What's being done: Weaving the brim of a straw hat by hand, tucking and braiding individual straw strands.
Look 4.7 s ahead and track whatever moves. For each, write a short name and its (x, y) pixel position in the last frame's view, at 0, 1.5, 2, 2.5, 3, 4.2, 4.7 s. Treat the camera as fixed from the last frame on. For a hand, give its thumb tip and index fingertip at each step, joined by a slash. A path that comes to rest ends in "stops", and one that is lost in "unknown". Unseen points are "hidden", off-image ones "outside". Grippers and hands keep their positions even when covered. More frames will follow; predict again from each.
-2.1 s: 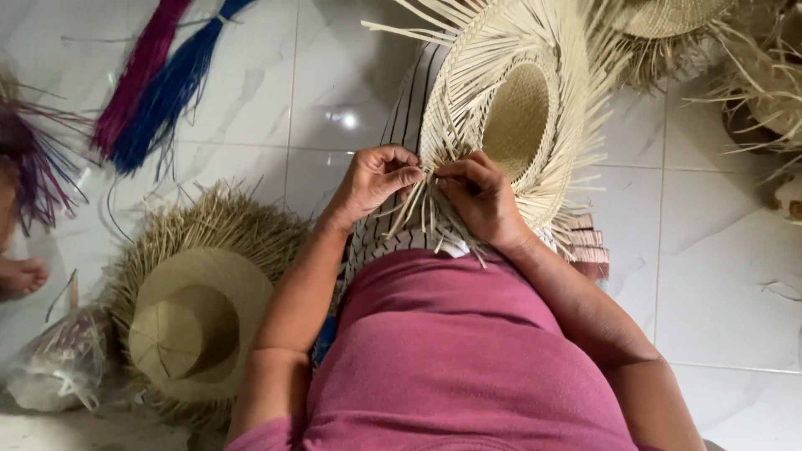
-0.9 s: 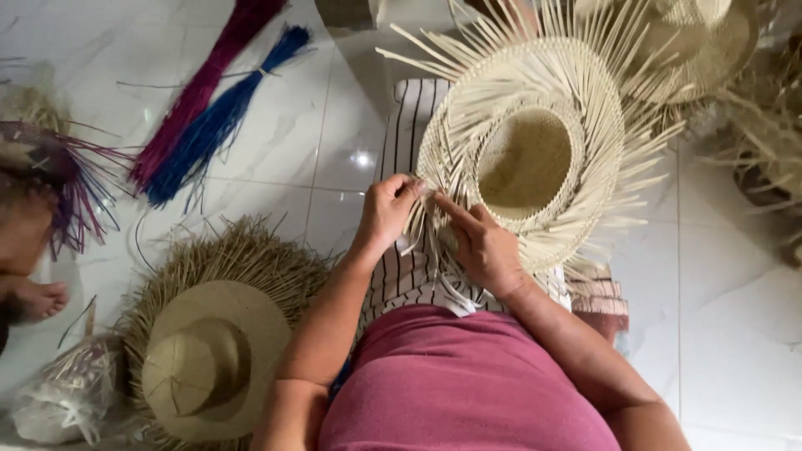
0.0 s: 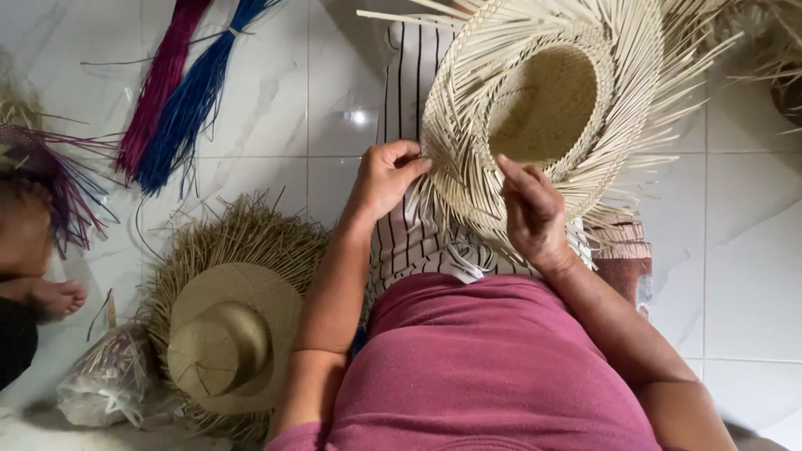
unfinished pale straw hat: (541, 106) (561, 121) (562, 123) (569, 123) (568, 125) (564, 130) (570, 126)
left hand: (432, 166)/(432, 157) (449, 175)/(446, 170) (454, 179)/(452, 173) (452, 191)/(467, 187) (450, 189)/(464, 189) (443, 178)/(446, 165) (458, 179)/(467, 166)
right hand: (510, 184)/(497, 157) (478, 197)/(466, 189) (473, 199)/(467, 194) (476, 203)/(473, 196) (489, 201)/(482, 199) (512, 168)/(501, 160) (506, 151)/(501, 147)

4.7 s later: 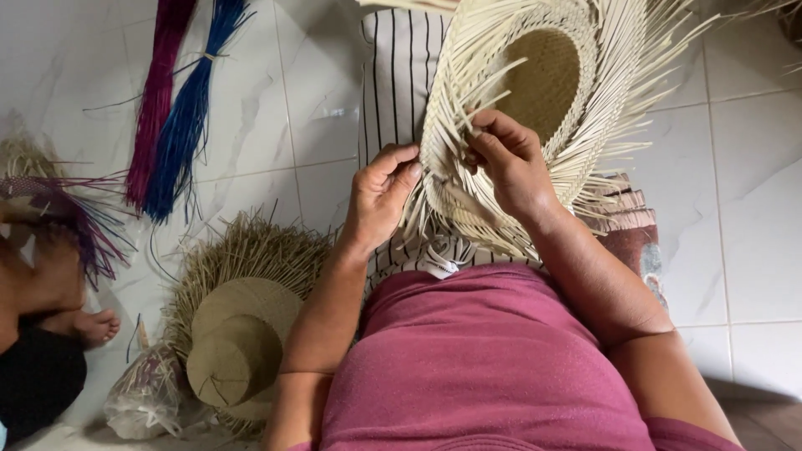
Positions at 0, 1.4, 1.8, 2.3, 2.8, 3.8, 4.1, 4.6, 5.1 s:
unfinished pale straw hat: (533, 95) (534, 94) (539, 97) (537, 85) (521, 88) (526, 85) (522, 86) stops
small wooden weaving tool: (461, 200) (461, 200) (461, 200) (460, 182) hidden hidden hidden hidden hidden
left hand: (423, 168)/(430, 153) (442, 189)/(436, 170) (443, 183)/(438, 176) (411, 169)/(418, 171) (390, 234)/(399, 238) (404, 213)/(412, 212) (392, 177)/(402, 171) (407, 185)/(410, 181) (410, 172)/(412, 165)
right hand: (471, 131)/(465, 128) (455, 148)/(458, 145) (456, 140)/(460, 139) (477, 167)/(484, 157) (451, 184)/(446, 166) (446, 179)/(439, 170) stops

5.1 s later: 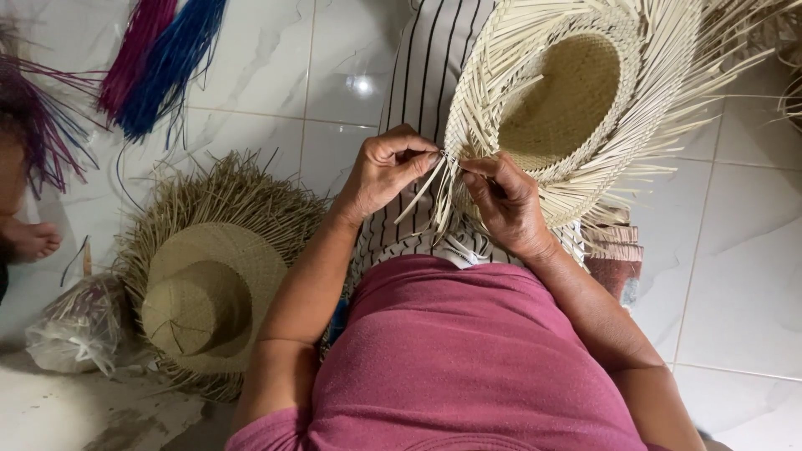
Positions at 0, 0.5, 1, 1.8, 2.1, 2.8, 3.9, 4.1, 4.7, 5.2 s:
unfinished pale straw hat: (564, 100) (563, 103) (565, 100) (564, 98) (564, 99) (568, 99) (579, 101) (577, 99) (579, 102) (581, 106)
left hand: (434, 158)/(438, 152) (445, 161)/(433, 142) (431, 164)/(425, 175) (442, 143)/(434, 143) (434, 138)/(433, 145) (442, 147)/(437, 140) (445, 155)/(440, 147) (436, 163)/(438, 149) (439, 168)/(444, 153) (442, 167)/(447, 146)
right hand: (469, 177)/(462, 166) (462, 178)/(457, 165) (468, 174)/(456, 162) (495, 202)/(473, 176) (496, 204)/(471, 179) (471, 189)/(457, 172) (473, 181)/(462, 169) (471, 180)/(465, 175) (473, 179)/(466, 175) (470, 173)/(469, 171)

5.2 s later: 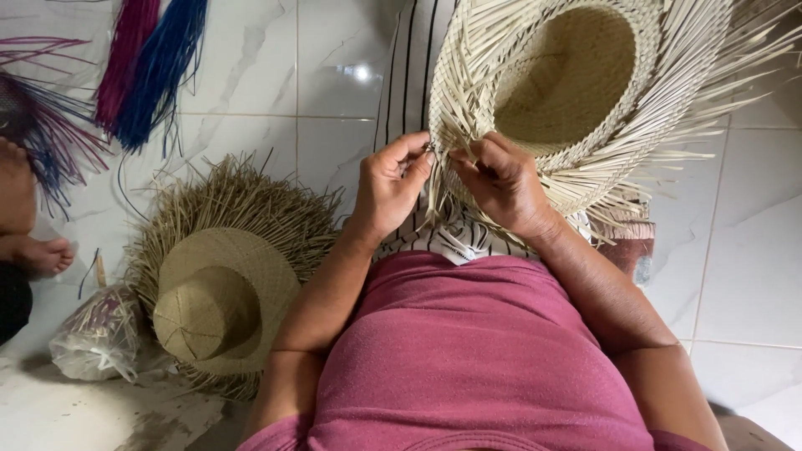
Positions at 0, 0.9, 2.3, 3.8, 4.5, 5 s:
left hand: (429, 157)/(432, 136) (423, 166)/(423, 162) (411, 150)/(410, 127) (430, 144)/(428, 146) (431, 139)/(425, 154) (429, 143)/(430, 138)
right hand: (458, 161)/(456, 159) (456, 166)/(457, 162) (454, 166)/(449, 159) (497, 197)/(473, 174) (496, 194)/(474, 171) (467, 178)/(453, 162)

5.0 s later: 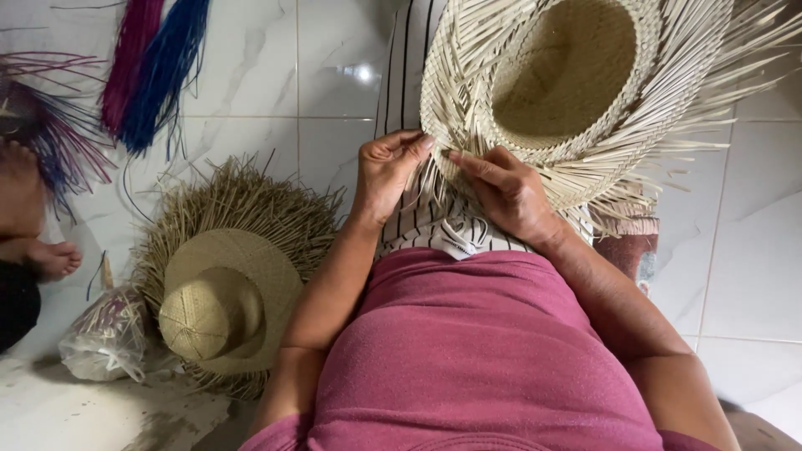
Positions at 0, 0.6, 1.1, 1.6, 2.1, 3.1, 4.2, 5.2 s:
left hand: (431, 140)/(432, 135) (430, 141)/(430, 134) (426, 147)/(433, 140) (428, 154)/(436, 145) (426, 155)/(436, 149) (400, 149)/(419, 135) (422, 152)/(425, 145) (450, 138)/(446, 140)
right hand: (470, 175)/(455, 159) (469, 170)/(453, 162) (475, 169)/(458, 160) (463, 167)/(467, 175) (478, 167)/(468, 170) (447, 163)/(459, 165) (456, 165)/(459, 161) (449, 163)/(450, 155)

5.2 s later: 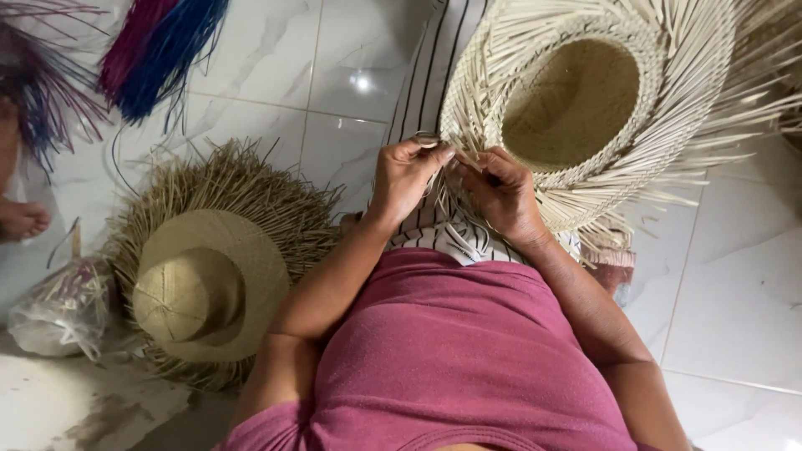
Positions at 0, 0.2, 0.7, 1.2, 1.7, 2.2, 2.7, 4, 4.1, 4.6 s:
unfinished pale straw hat: (574, 103) (571, 103) (550, 80) (557, 83) (572, 78) (527, 60) (579, 91) (566, 97) (559, 100) (553, 102)
small wooden weaving tool: (467, 160) (466, 155) (459, 154) hidden hidden hidden hidden (529, 199) (535, 203) (543, 189)
left hand: (460, 146)/(455, 148) (458, 142)/(451, 143) (436, 126)/(432, 123) (434, 126)/(439, 134) (446, 109)/(444, 121) (454, 169)/(452, 153) (462, 181)/(459, 161) (468, 190)/(486, 181) (466, 191)/(490, 181) (481, 195)/(505, 180)
right hand: (457, 170)/(458, 163) (462, 167)/(454, 154) (491, 178)/(466, 156) (493, 181)/(471, 159) (500, 175)/(481, 152) (509, 204)/(495, 187) (510, 204)/(489, 188) (519, 209)/(509, 205) (523, 212)/(508, 206) (521, 204)/(518, 204)

